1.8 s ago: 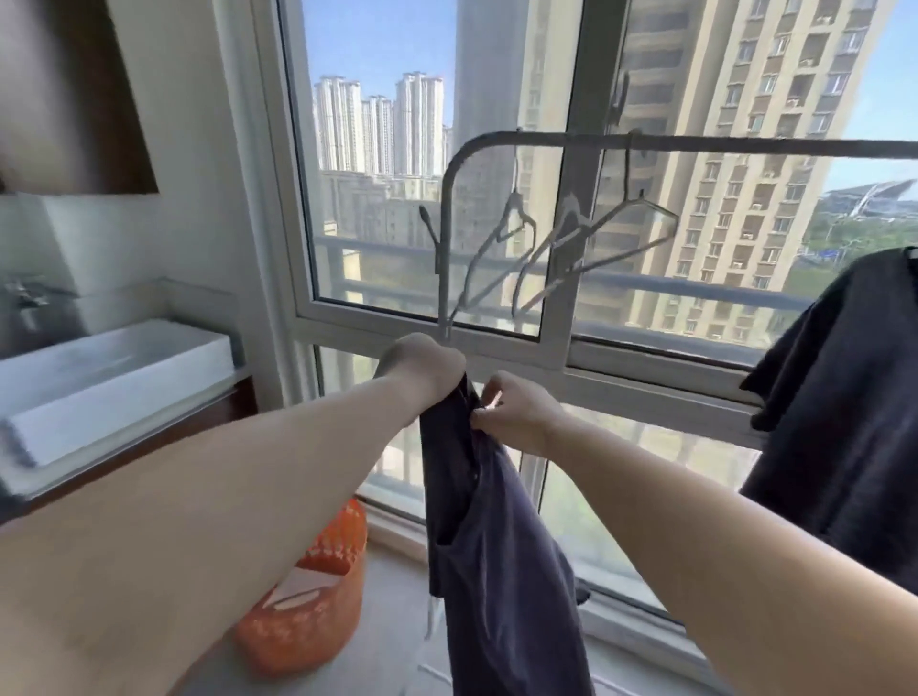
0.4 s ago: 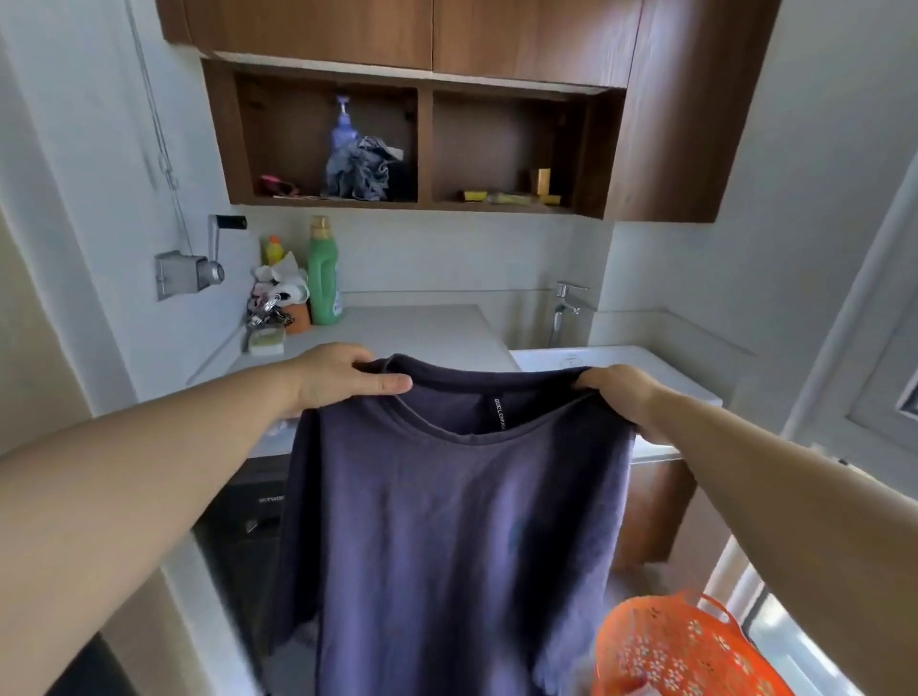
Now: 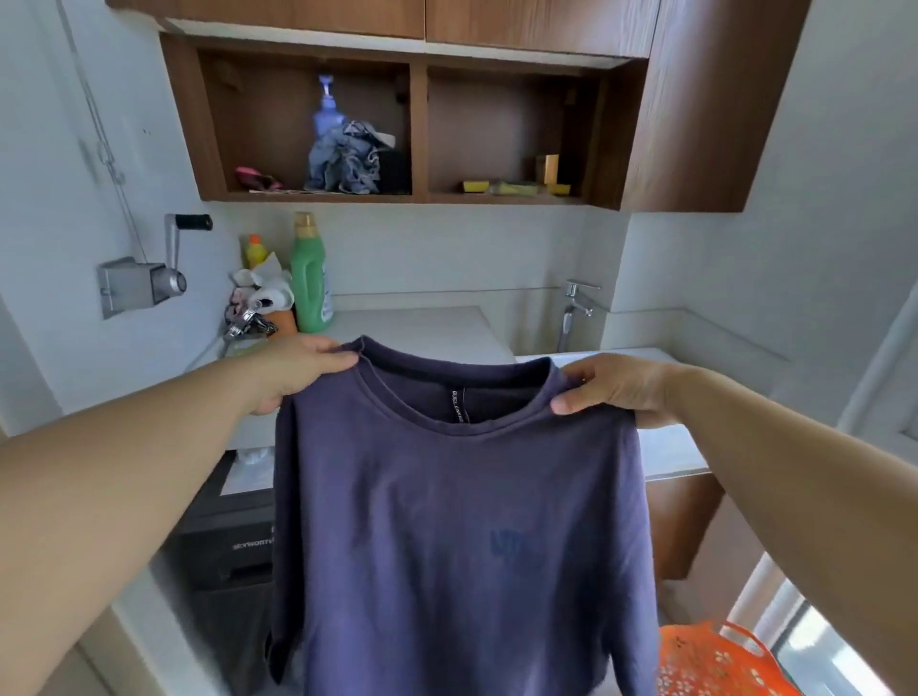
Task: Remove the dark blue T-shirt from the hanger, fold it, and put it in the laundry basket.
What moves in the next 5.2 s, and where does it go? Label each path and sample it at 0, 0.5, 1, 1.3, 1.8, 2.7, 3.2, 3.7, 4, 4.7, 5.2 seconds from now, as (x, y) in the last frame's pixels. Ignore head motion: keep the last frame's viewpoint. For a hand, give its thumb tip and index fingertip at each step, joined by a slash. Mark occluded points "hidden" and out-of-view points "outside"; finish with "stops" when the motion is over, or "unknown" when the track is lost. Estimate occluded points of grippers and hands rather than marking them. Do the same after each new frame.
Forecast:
dark blue T-shirt with yellow fan print: (462, 531) (420, 414) (443, 403) (442, 398) (437, 394) (452, 379) (421, 411) (436, 466) (415, 464) (378, 464) (382, 421)
left hand: (361, 363)/(363, 362) (369, 285)/(346, 303) (393, 282)/(387, 297) (397, 279)/(395, 289) (444, 260)/(454, 266) (445, 285)/(450, 276) (448, 295)/(451, 288) (445, 336)/(450, 326) (405, 318)/(409, 307) (303, 358)/(296, 343) (274, 291)/(267, 298)
right hand: (539, 414)/(540, 411) (535, 288)/(550, 310) (531, 285)/(540, 300) (520, 278)/(535, 288) (444, 269)/(453, 279) (451, 266)/(449, 262) (496, 348)/(490, 335) (474, 406)/(465, 399) (462, 429)/(468, 428) (467, 394)/(461, 390) (459, 317)/(444, 319)

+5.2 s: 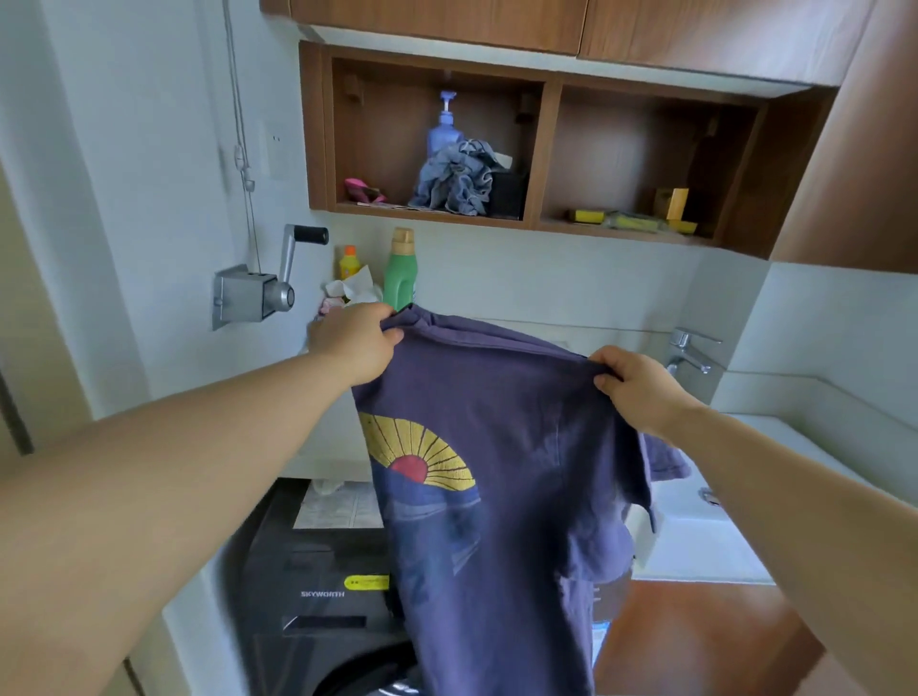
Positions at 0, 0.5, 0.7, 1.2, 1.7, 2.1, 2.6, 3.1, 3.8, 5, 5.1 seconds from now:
dark blue T-shirt with yellow fan print: (502, 495) (507, 432) (502, 419) (490, 423) (500, 423) (494, 422) (493, 436) (477, 449) (487, 459) (500, 457) (498, 459)
left hand: (396, 323)/(387, 329) (449, 323)/(444, 326) (452, 310)/(445, 312) (456, 334)/(447, 331) (474, 342)/(459, 320) (475, 355)/(459, 338) (443, 372)/(437, 384) (427, 383)/(415, 386) (431, 406)/(417, 427) (436, 479)/(432, 490) (443, 507)/(439, 509)
right hand: (605, 379)/(587, 379) (574, 360)/(570, 353) (558, 345)/(555, 338) (547, 363)/(543, 360) (563, 353)/(569, 352) (582, 362)/(586, 361) (537, 384)/(559, 400) (571, 417)/(569, 414) (544, 420)/(560, 423) (553, 534)/(558, 536) (556, 540)/(560, 545)

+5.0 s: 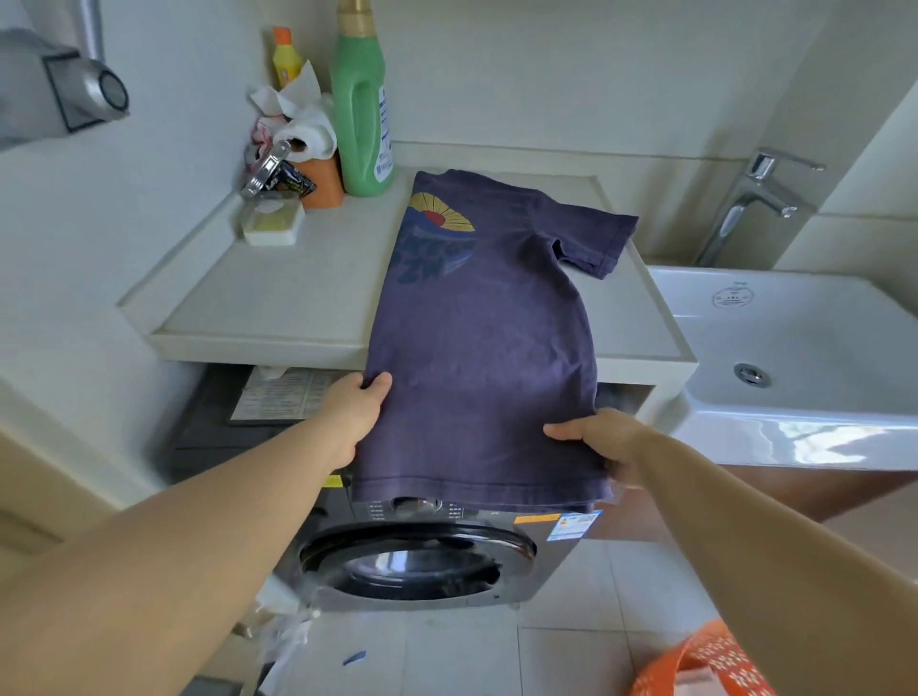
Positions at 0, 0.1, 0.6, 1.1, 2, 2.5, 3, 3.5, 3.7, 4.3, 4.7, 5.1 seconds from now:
dark blue T-shirt with yellow fan print: (485, 337) (483, 340) (474, 342) (482, 344) (505, 300) (506, 295) (484, 271) (473, 288) (472, 286) (474, 293) stops
left hand: (392, 371)/(391, 382) (400, 405)/(398, 405) (352, 429)/(327, 415) (453, 276)/(442, 258) (559, 253)/(521, 220) (553, 238)/(522, 211) (451, 157)/(468, 186) (452, 207)/(455, 195) (448, 212)/(454, 202) (449, 210)/(437, 203) (482, 227)/(457, 207) (472, 225)/(443, 204)
right hand: (540, 438)/(548, 436) (543, 445)/(550, 446) (581, 464)/(597, 464) (579, 275)/(573, 247) (602, 228)/(615, 233) (592, 225)/(599, 224) (486, 193)/(481, 189) (519, 194)/(518, 171) (511, 192)/(496, 185) (531, 187)/(531, 176) (488, 212)/(511, 196) (507, 206)/(522, 194)

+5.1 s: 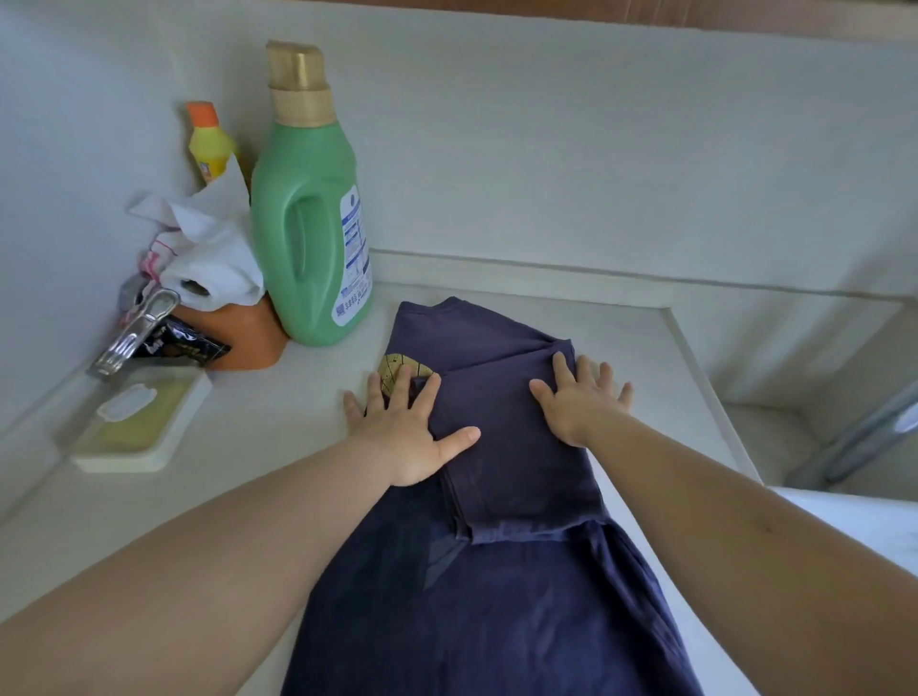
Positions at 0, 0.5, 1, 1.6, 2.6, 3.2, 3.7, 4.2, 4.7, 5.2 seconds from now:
dark blue T-shirt with yellow fan print: (480, 531) (479, 498) (486, 466) (498, 564) (519, 536) (521, 645) outside outside outside (514, 575)
left hand: (477, 430)/(435, 373) (427, 345)/(411, 336) (407, 301)/(404, 285) (370, 422)/(400, 425) (482, 411)/(452, 351) (397, 528)/(372, 473) outside outside outside (343, 542)/(337, 549)
right hand: (538, 379)/(562, 352) (546, 362)/(557, 353) (582, 324)/(569, 310) (602, 424)/(570, 431) (499, 409)/(548, 341) (658, 584)/(710, 520) outside outside outside (705, 577)/(716, 562)

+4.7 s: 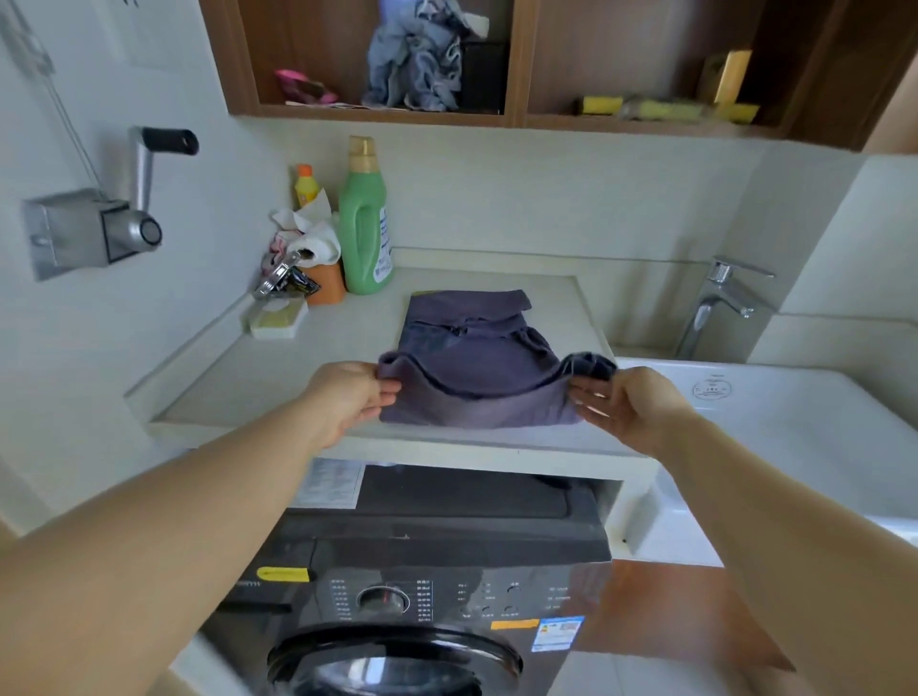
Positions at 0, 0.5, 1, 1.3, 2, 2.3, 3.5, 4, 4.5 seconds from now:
dark blue T-shirt with yellow fan print: (480, 366) (473, 361) (476, 362) (475, 361) (476, 341) (490, 325) (489, 350) (486, 349) (517, 349)
left hand: (387, 390)/(394, 377) (394, 342)/(389, 354) (448, 379)/(436, 354) (418, 386)/(402, 369) (384, 381)/(390, 378) (378, 294)/(381, 310) (445, 297)/(432, 284) (441, 323)/(404, 308) (480, 338)/(469, 335)
right hand: (610, 404)/(584, 378) (552, 341)/(562, 344) (504, 378)/(517, 354) (531, 385)/(552, 361) (567, 375)/(555, 381) (558, 284)/(562, 281) (529, 293)/(540, 276) (540, 323)/(563, 330) (554, 354)/(557, 357)

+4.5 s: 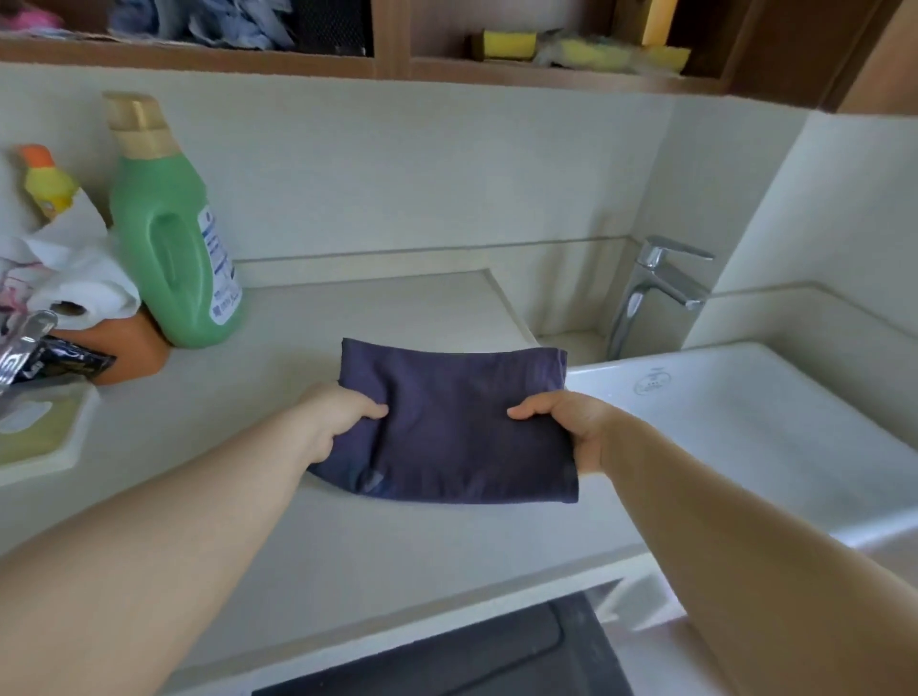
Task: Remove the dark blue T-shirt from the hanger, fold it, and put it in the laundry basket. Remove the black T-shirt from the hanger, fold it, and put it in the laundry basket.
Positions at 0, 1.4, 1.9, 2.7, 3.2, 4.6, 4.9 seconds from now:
dark blue T-shirt with yellow fan print: (452, 425) outside outside outside outside hidden hidden
left hand: (393, 410)/(375, 402) outside outside outside unknown
right hand: (507, 426)/(507, 419) outside outside outside unknown

